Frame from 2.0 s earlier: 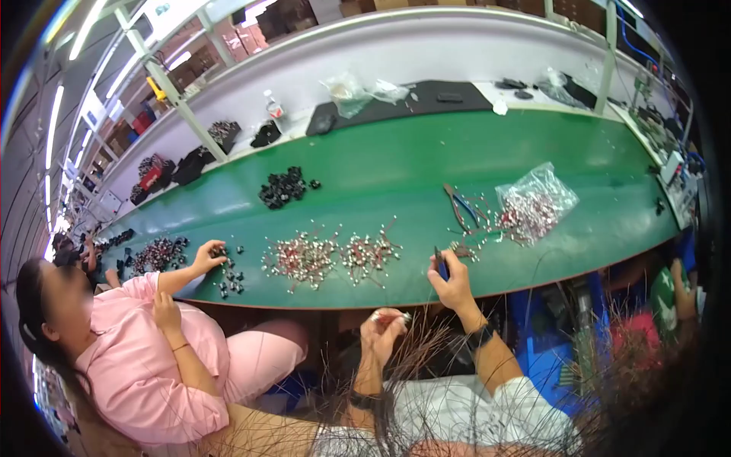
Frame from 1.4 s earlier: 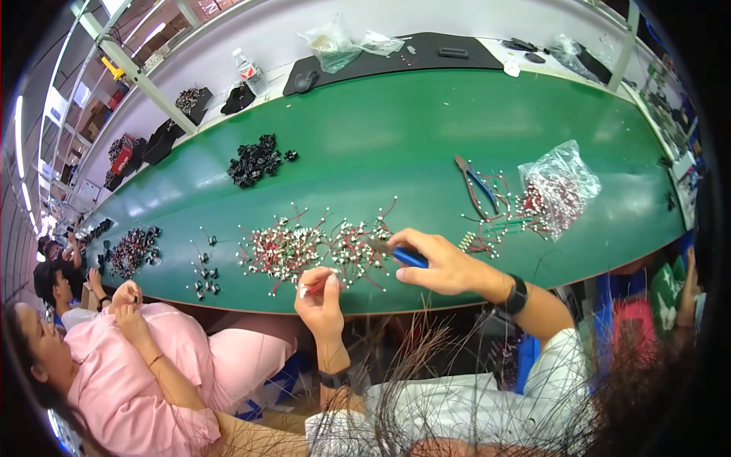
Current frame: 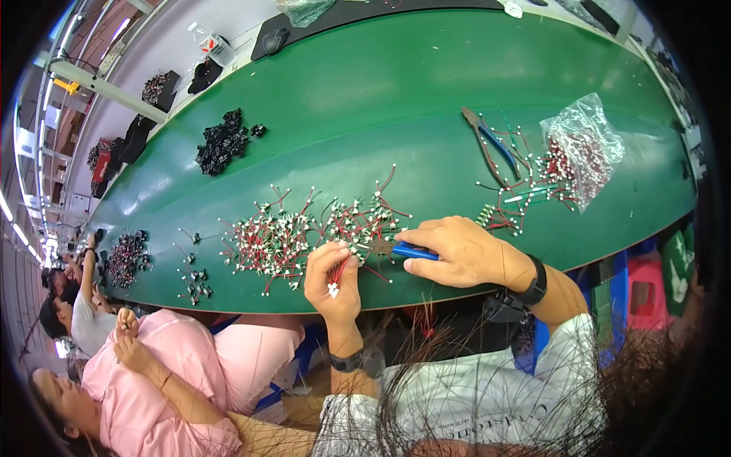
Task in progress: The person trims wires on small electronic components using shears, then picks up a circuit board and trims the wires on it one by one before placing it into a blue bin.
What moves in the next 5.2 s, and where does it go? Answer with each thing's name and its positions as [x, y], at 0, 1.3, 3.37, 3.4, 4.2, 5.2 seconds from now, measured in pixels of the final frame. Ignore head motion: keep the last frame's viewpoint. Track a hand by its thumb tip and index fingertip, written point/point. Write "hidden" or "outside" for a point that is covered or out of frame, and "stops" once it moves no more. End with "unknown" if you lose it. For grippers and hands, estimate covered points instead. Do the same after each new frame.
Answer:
blue-handled shears: [402, 249] [401, 249] [402, 230] [401, 232] [406, 214] [396, 241]
strip of small components with red wires: [339, 267] [342, 265] [330, 244] [329, 245] [321, 241] [326, 248]
left hand: [355, 254]/[345, 250] [354, 254]/[346, 249] [344, 235]/[336, 226] [347, 234]/[338, 226] [338, 233]/[331, 221] [345, 242]/[333, 232]
right hand: [412, 268]/[407, 242] [414, 266]/[408, 242] [414, 245]/[400, 212] [414, 247]/[399, 215] [415, 233]/[401, 203] [409, 250]/[392, 244]

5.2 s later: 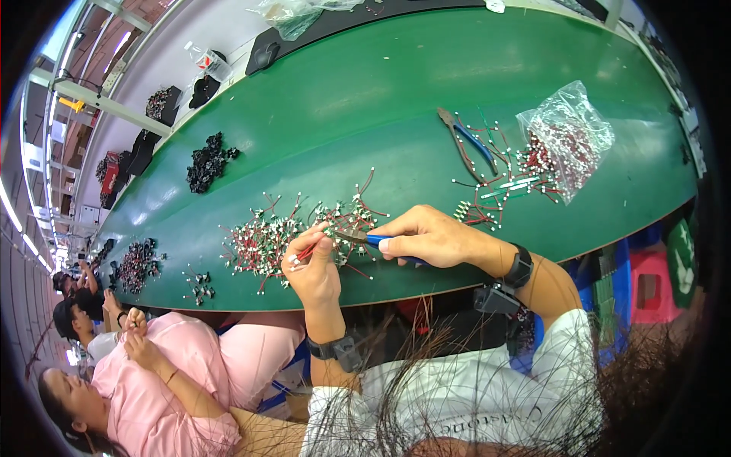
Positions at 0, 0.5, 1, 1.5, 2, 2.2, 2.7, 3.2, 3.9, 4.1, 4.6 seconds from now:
blue-handled shears: [372, 240] [379, 225] [377, 237] [377, 230] [377, 232] [377, 235] [377, 236] [372, 245] [382, 220] [376, 238] [375, 239]
strip of small components with red wires: [310, 248] [310, 244] [321, 245] [306, 242] [322, 243] [327, 242] [328, 246] [317, 250] [305, 245] [320, 244] [321, 247]
right hand: [383, 248]/[370, 242] [389, 236]/[377, 206] [388, 249]/[374, 228] [386, 246]/[369, 231] [386, 248]/[375, 220] [387, 250]/[375, 225] [387, 250]/[374, 227] [385, 253]/[371, 237] [392, 231]/[385, 198] [385, 254]/[375, 229] [385, 255]/[373, 231]

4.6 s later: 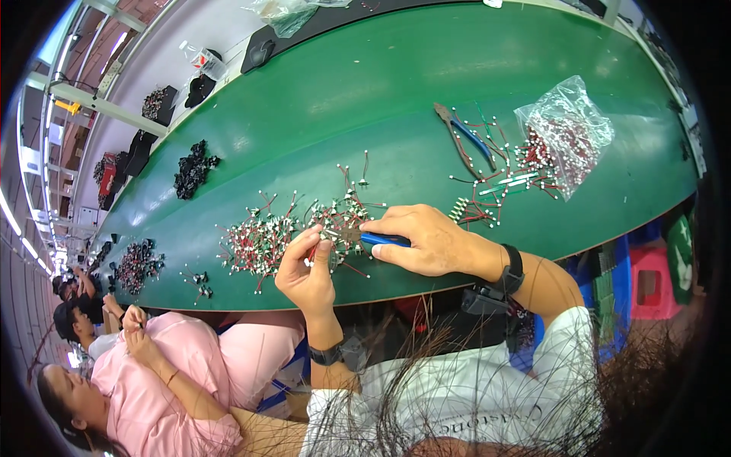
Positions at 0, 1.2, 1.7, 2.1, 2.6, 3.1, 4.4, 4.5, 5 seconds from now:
blue-handled shears: [370, 238] [370, 234] [368, 239] [367, 239] [365, 244] [373, 211] [431, 145] [417, 168] [400, 244]
strip of small components with red wires: [468, 210] [468, 210] [468, 210] [468, 210] [468, 210] [468, 210] [374, 235] [358, 235] [360, 241]
left hand: [327, 241]/[315, 234] [311, 249]/[302, 240] [325, 241]/[315, 234] [326, 243]/[318, 236] [324, 246]/[313, 241] [312, 235]/[284, 221] [394, 243]/[375, 225] [381, 241]/[361, 225] [379, 236]/[358, 226]
right hand: [380, 253]/[368, 229] [382, 251]/[372, 248] [379, 248]/[367, 231] [379, 247]/[369, 232] [378, 244]/[367, 242] [383, 223]/[375, 199] [444, 159]/[434, 139] [433, 177]/[419, 161] [400, 258]/[387, 230]

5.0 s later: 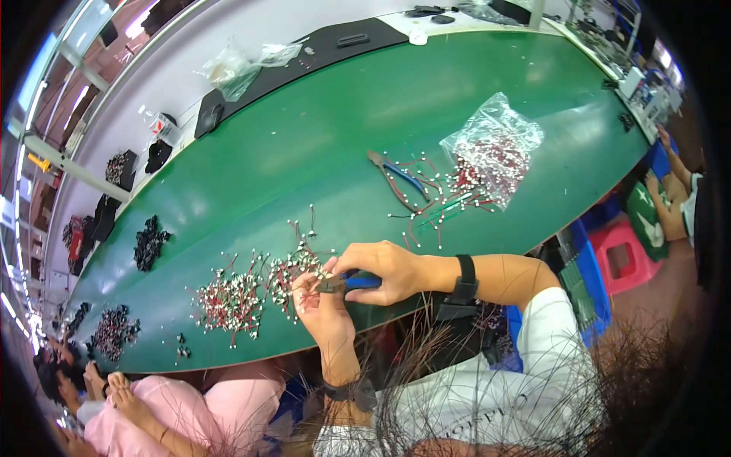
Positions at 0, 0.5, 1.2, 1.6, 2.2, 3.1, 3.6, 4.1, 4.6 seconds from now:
blue-handled shears: [351, 282] [346, 271] [348, 260] [347, 272] [347, 276] [344, 269] [345, 275] [342, 256] [342, 273]
strip of small components with red wires: [314, 286] [319, 288] [330, 294] [292, 299] [297, 301] [288, 304] [302, 300] [281, 297] [293, 302]
left hand: [332, 279]/[312, 274] [341, 281]/[307, 258] [348, 288]/[339, 281] [304, 285]/[295, 278] [308, 287]/[300, 284] [301, 293]/[289, 287] [312, 286]/[301, 281] [290, 292]/[283, 283] [304, 289]/[295, 286]
right hand: [353, 295]/[336, 272] [352, 285]/[335, 264] [354, 283]/[341, 267] [357, 285]/[341, 259] [358, 287]/[345, 271] [354, 281]/[339, 257] [356, 287]/[340, 269] [352, 272]/[338, 251] [354, 285]/[337, 263]

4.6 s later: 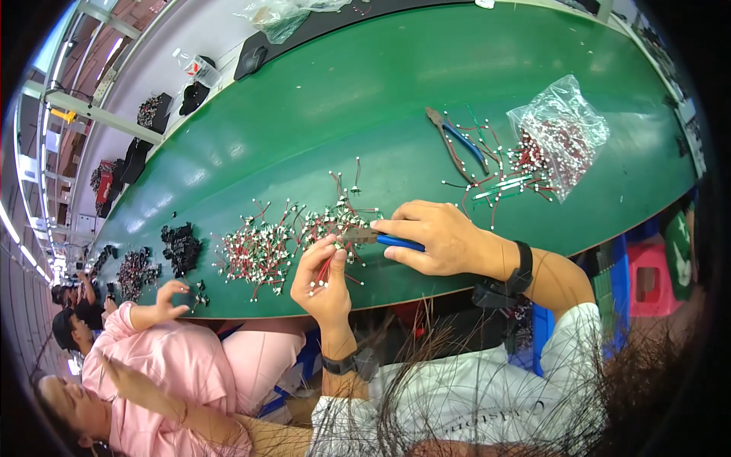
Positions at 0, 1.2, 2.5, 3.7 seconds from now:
blue-handled shears: [385, 239] [391, 219] [389, 231] [385, 250]
left hand: [340, 250]/[330, 245] [329, 252]/[319, 241] [320, 260]/[312, 251] [341, 255]/[332, 253]
right hand: [395, 253]/[381, 226] [400, 235]/[387, 203] [397, 249]/[383, 225] [395, 262]/[380, 247]

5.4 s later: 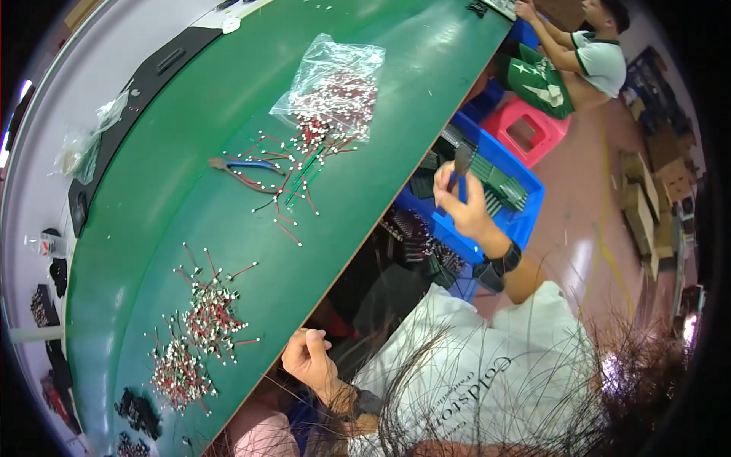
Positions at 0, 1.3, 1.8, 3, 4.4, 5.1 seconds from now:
blue-handled shears: [459, 171] hidden [463, 204] [435, 214] hidden hidden
green circuit board panels with red wires: hidden hidden [439, 220] [385, 121] stops
left hand: [309, 329]/[320, 337] [345, 308]/[349, 314] [346, 309]/[350, 314] [329, 318]/[334, 322] [340, 310]/[344, 315] [343, 310]/[345, 315]
right hand: [436, 193]/[445, 183] [404, 236]/[410, 221] [452, 230]/[458, 212] [425, 219]/[427, 203] [388, 241]/[398, 217] [392, 242]/[399, 217]

